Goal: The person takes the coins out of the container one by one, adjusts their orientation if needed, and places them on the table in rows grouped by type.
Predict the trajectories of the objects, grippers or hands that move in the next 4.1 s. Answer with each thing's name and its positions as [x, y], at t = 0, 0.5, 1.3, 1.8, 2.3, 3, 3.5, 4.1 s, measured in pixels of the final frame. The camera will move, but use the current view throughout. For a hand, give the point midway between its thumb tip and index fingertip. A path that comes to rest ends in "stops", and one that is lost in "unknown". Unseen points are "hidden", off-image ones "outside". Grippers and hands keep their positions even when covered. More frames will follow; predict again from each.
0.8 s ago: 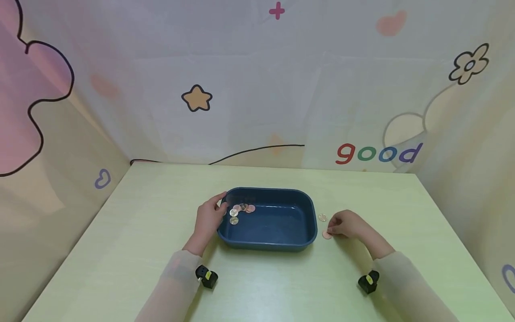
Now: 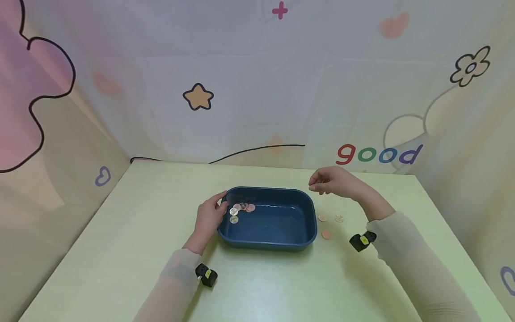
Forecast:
gold coin: [234, 219] [234, 219] [234, 219] [234, 219] [233, 219] [235, 221] [242, 215] [276, 201]
right hand: [308, 187] [280, 189] [248, 202] [241, 209] [239, 212] [239, 217] [246, 207] [279, 195]

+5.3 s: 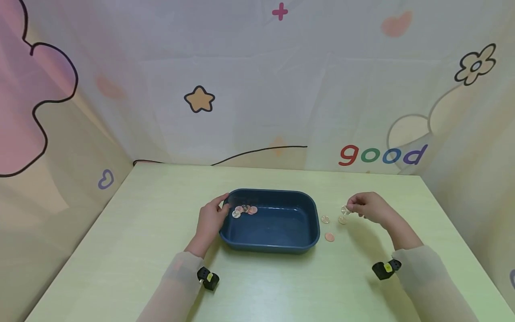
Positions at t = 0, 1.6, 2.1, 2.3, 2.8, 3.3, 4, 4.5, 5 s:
gold coin: [345, 210] hidden hidden hidden [361, 220] stops

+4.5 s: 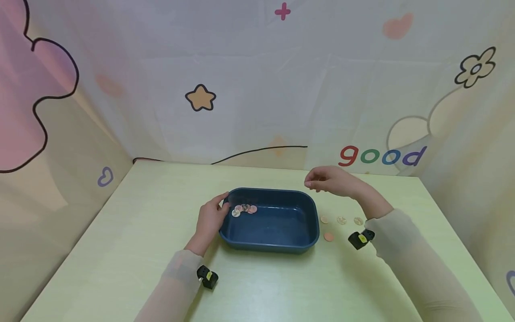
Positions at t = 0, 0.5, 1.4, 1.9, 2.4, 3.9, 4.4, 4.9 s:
copper coin: [252, 209] [252, 209] [252, 209] [251, 213] [251, 217] [276, 194] [313, 201] [332, 217]
right hand: [305, 185] [274, 190] [259, 204] [257, 209] [254, 213] [278, 190] [313, 196] [330, 211]

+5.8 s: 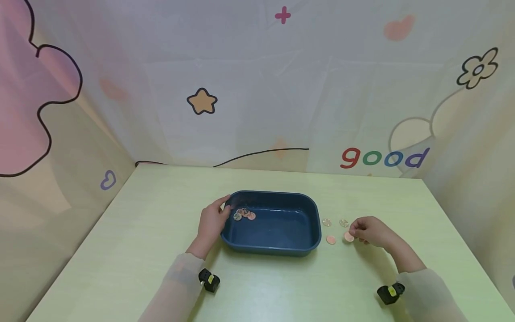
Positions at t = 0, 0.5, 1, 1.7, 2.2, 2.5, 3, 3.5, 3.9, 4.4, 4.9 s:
right hand: [347, 228] [347, 230] [347, 231] [346, 230] [346, 228] [345, 217] [331, 198] [297, 195] [276, 198] [263, 204] [257, 210]

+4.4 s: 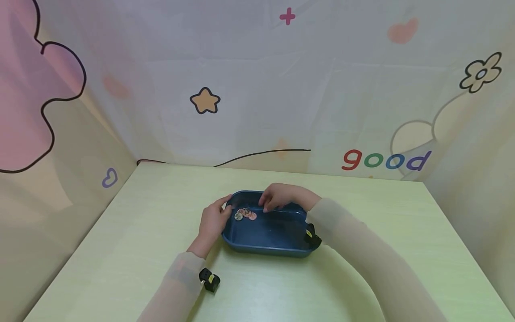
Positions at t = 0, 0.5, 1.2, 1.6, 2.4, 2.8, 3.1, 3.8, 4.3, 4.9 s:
copper coin: [252, 216] [252, 216] [249, 218] [250, 218] [251, 217] [259, 201] [285, 197] [331, 211] [351, 221] [368, 233]
right hand: [264, 205] [258, 210] [254, 214] [254, 215] [257, 210] [264, 196] [288, 193] [331, 206] [350, 216] [367, 227]

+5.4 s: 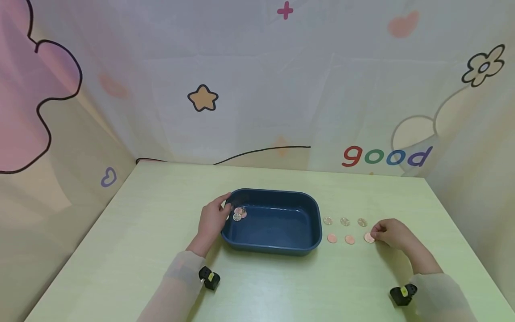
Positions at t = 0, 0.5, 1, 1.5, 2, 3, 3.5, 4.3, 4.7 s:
right hand: [368, 229] [367, 231] [367, 230] [365, 222] [350, 206] [287, 198] [256, 203] [243, 209] [242, 211]

